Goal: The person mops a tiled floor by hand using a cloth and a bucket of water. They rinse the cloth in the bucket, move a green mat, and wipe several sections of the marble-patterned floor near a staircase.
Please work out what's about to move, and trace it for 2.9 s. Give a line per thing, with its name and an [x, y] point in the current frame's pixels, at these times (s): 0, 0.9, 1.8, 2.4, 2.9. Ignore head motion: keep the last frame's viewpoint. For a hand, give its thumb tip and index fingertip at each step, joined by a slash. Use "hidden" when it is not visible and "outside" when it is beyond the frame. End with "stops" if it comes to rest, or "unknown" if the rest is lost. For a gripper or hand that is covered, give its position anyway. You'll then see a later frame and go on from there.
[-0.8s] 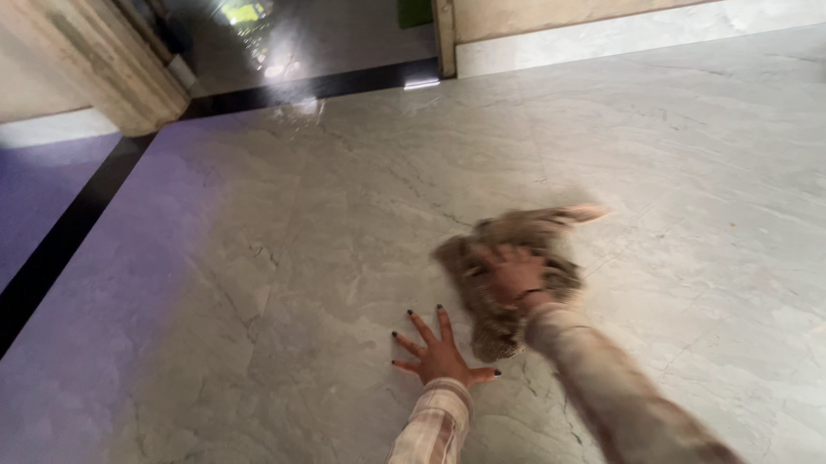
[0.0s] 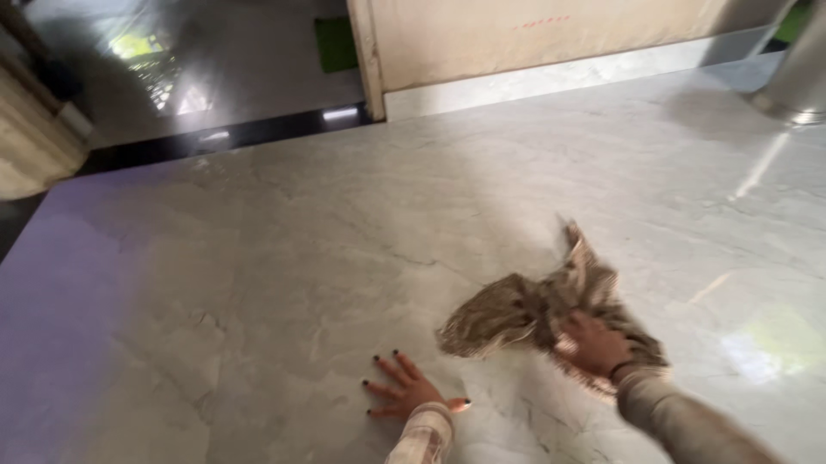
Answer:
brown cloth: [561, 313] [608, 265] [659, 208] [569, 242] [562, 313]
left hand: [467, 401]/[393, 352] [436, 409]/[372, 351] [580, 363]/[520, 311] [576, 347]/[516, 296] [549, 374]/[521, 334]
right hand: [556, 354]/[560, 322] [604, 274]/[616, 250] [659, 224]/[668, 204] [555, 282]/[537, 258] [598, 340]/[569, 320]

